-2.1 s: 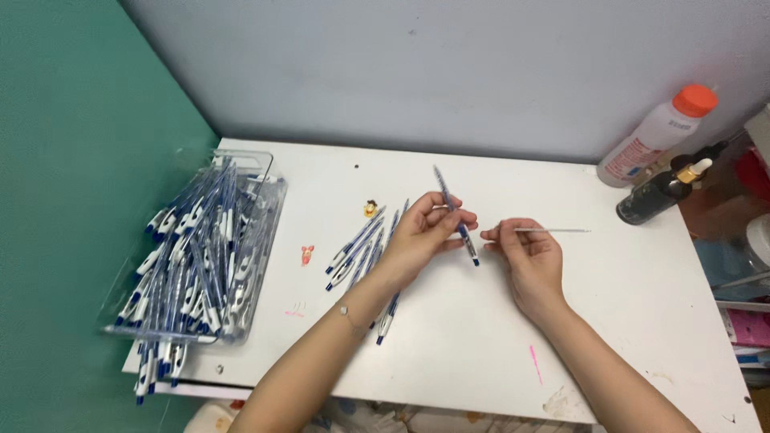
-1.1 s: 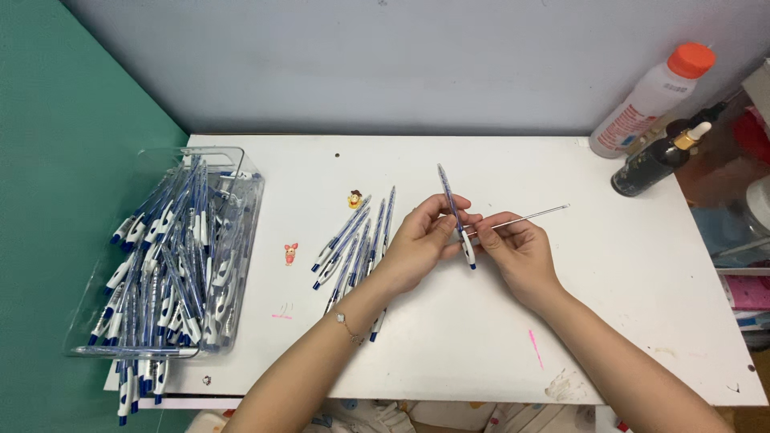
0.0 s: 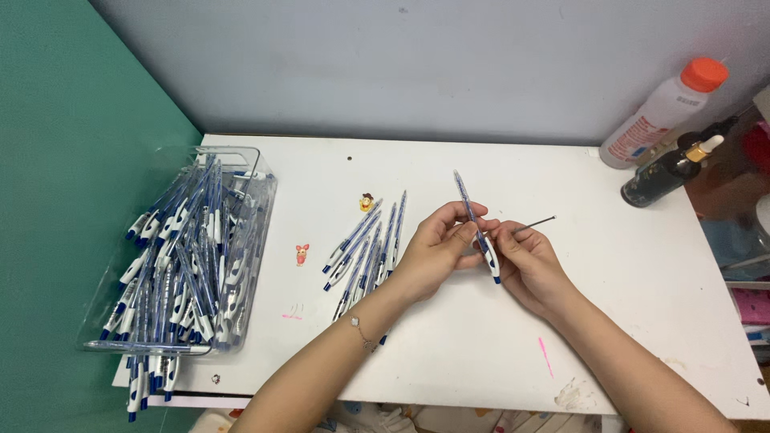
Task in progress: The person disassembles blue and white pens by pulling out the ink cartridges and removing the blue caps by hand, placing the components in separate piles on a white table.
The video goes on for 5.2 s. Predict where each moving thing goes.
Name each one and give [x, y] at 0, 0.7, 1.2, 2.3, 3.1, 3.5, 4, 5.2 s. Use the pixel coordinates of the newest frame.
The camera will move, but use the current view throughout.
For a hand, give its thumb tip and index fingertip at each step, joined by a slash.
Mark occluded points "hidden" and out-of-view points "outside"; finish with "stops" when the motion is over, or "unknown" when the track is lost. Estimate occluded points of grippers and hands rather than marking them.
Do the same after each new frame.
thin metal pick tool: [520, 230] [517, 230] [517, 231] [520, 265] [536, 261] [562, 262] [612, 231] hidden
clear pen barrel with white clip: [476, 227] [477, 227] [476, 230] [452, 204] [429, 191] [406, 179] [416, 187] [418, 196]
blue pen plunger cap: [497, 279] [493, 279] [492, 283] [484, 245] [495, 240] [522, 246] [596, 205] [609, 223]
blue ink cartridge: hidden hidden hidden hidden [453, 213] [454, 217] [489, 256] [489, 256]
left hand: [475, 223]/[485, 213] [476, 227]/[487, 215] [477, 228]/[487, 219] [453, 200]/[457, 190] [432, 186]/[429, 184] [409, 175]/[406, 171] [419, 183]/[417, 180] [421, 189]/[416, 183]
right hand: [498, 223]/[490, 234] [497, 225]/[485, 232] [494, 236]/[482, 234] [485, 246]/[481, 252] [507, 249]/[504, 245] [530, 254]/[531, 254] [595, 221]/[600, 219] unknown

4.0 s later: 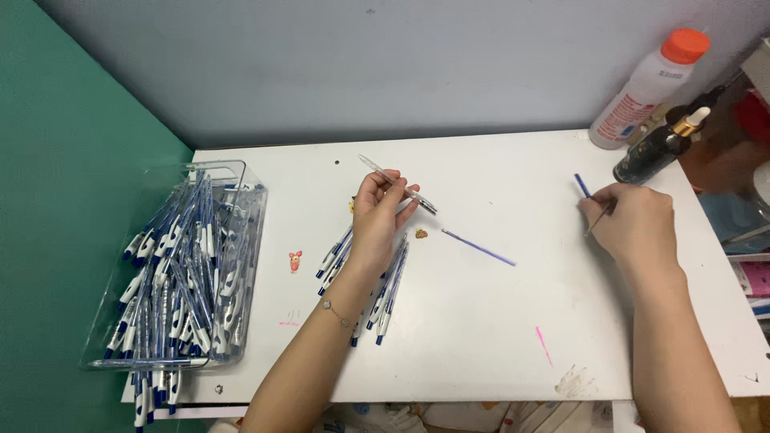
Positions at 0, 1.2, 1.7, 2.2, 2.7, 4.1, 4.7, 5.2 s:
thin metal pick tool: [603, 213] hidden hidden hidden [481, 238] hidden hidden [509, 229]
clear pen barrel with white clip: [398, 185] [401, 196] [404, 199] [405, 198] [404, 195] [436, 221] [444, 228] [439, 216]
blue pen plunger cap: [584, 188] [593, 200] stops
blue ink cartridge: [479, 248] [479, 248] [479, 248] [479, 248] [473, 246] [539, 187] [541, 195] [541, 195]
left hand: [400, 181]/[398, 178] [404, 187]/[400, 181] [406, 190]/[402, 185] [407, 187]/[405, 184] [406, 184]/[409, 178] [435, 219]/[439, 216] [444, 226]/[447, 220] [454, 226]/[447, 199]

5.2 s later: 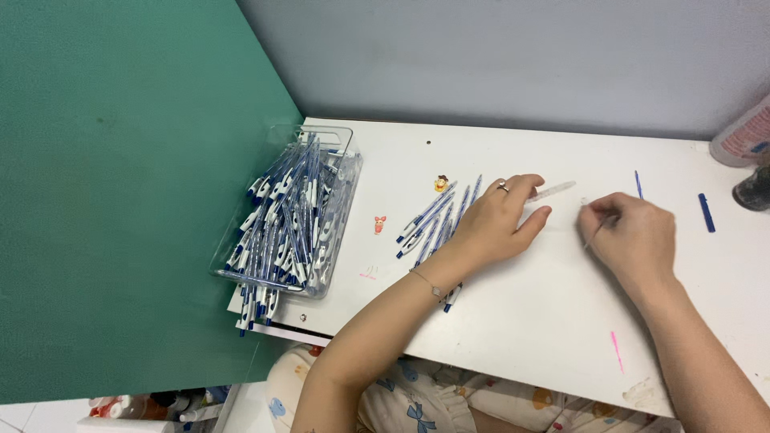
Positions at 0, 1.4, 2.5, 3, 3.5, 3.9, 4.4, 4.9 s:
thin metal pick tool: [598, 229] hidden hidden [760, 367] [732, 289] [627, 216] [601, 216] [590, 218]
clear pen barrel with white clip: [533, 197] [571, 194] [574, 238] [750, 324] [748, 319] stops
clear pen barrel with white clip: hidden hidden hidden hidden [543, 259] [536, 207] [537, 215] [538, 218]
blue pen plunger cap: hidden hidden hidden hidden [542, 309] [572, 248] [567, 261] [561, 263]
left hand: [544, 211]/[540, 185] [499, 217]/[483, 202] [493, 233]/[492, 220] [497, 230]/[492, 223] [541, 199]/[554, 200] [503, 168]/[508, 157] [532, 189]/[524, 161] [539, 193]/[534, 166]
right hand: [590, 211]/[591, 211] [565, 196]/[579, 186] [584, 254]/[584, 261] [744, 342]/[765, 340] [676, 249]/[654, 222] [605, 205]/[580, 206] [585, 207]/[563, 215] [573, 215]/[556, 225]

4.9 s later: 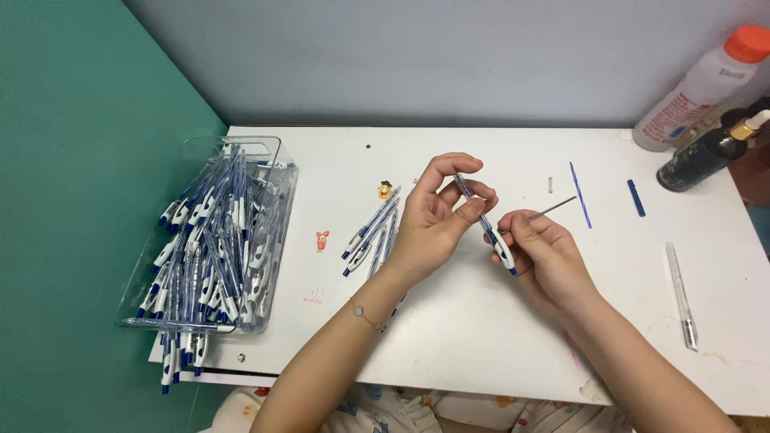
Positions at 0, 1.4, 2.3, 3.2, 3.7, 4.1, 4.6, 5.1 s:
thin metal pick tool: [537, 215] [551, 238] [553, 252] [562, 239] [595, 211] [586, 210] [582, 202] [560, 210]
clear pen barrel with white clip: [485, 224] [457, 190] [396, 158] [424, 165] [422, 182] hidden hidden hidden
blue pen plunger cap: [513, 271] [499, 222] [487, 236] [506, 201] [600, 167] [604, 195] [593, 184] [577, 189]
blue ink cartridge: hidden hidden [470, 196] [525, 192] [627, 157] [636, 185] [656, 185] [643, 188]
left hand: [484, 197]/[476, 168] [441, 161]/[420, 151] [372, 143]/[345, 105] [448, 166]/[440, 145] [452, 171]/[449, 165] [498, 210]/[489, 203] [551, 175]/[543, 174] [534, 188]/[533, 188]
right hand: [520, 214]/[505, 225] [502, 227]/[498, 220] [498, 241]/[486, 250] [513, 214]/[502, 214] [605, 186]/[607, 179] [614, 208]/[614, 197] [597, 195]/[599, 189] [578, 200]/[578, 191]

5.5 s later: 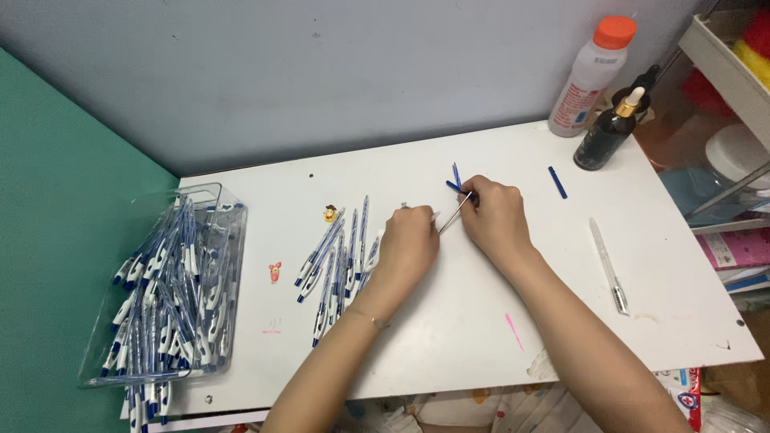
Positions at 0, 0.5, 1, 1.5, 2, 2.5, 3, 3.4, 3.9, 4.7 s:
thin metal pick tool: [456, 213] [532, 188] [534, 187] [537, 182] [605, 160] [488, 223] [480, 253] [542, 275] [617, 301] [471, 194]
blue ink cartridge: [458, 189] [443, 194] stops
clear pen barrel with white clip: hidden [384, 262] [394, 261] [412, 265] [462, 268] [409, 233] [418, 237] [512, 232] [598, 263] [581, 269]
blue pen plunger cap: [457, 189] [542, 175] [543, 174] [543, 173] [548, 182] stops
blue and white pen: [362, 285] [362, 285] [362, 285] [362, 285] [362, 285] hidden hidden hidden [377, 288] [381, 301]
left hand: [421, 229]/[426, 225] [417, 241]/[413, 236] [424, 251]/[425, 249] [444, 256]/[447, 248] [498, 263]/[494, 267] [394, 182]/[405, 185] [407, 188]/[419, 190] [403, 207]/[396, 190] [386, 236]/[363, 235] [370, 194]/[384, 182]
right hand: [464, 199]/[464, 192] [550, 187]/[553, 178] [550, 185]/[554, 176] [553, 178]/[552, 171] [592, 127]/[600, 136] [437, 205]/[430, 181] [431, 254]/[427, 233] [514, 252]/[517, 239] [605, 271]/[610, 272] [443, 190]/[421, 187]

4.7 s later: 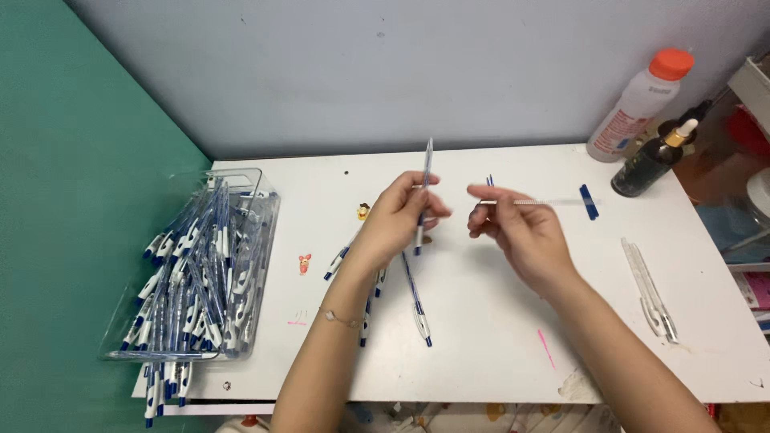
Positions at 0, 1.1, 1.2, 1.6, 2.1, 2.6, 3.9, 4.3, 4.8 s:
thin metal pick tool: [529, 202] [537, 227] [536, 228] [521, 247] [519, 259] [527, 248] hidden hidden [533, 304]
clear pen barrel with white clip: [425, 196] [467, 203] [465, 203] [427, 176] [400, 167] [318, 151] [423, 197] [435, 204] [462, 218]
blue pen plunger cap: [417, 250] [477, 246] [478, 247] [468, 220] [464, 216] [473, 212] [600, 202] stops
blue ink cartridge: hidden hidden hidden hidden hidden [431, 192] [461, 215] [472, 222] [496, 239]
left hand: [422, 191]/[436, 182] [474, 201]/[472, 194] [474, 201]/[471, 195] [431, 169]/[427, 163] [405, 160]/[396, 159] [306, 143]/[312, 142] [458, 194]/[460, 196] [469, 200]/[474, 203] [500, 224]/[502, 221]
right hand: [503, 194]/[475, 190] [486, 221]/[482, 216] [483, 221]/[481, 217] [473, 223]/[471, 209] [471, 233]/[475, 222] [481, 224]/[483, 215] [606, 214]/[610, 217] [606, 215]/[604, 221] [507, 272]/[504, 263]

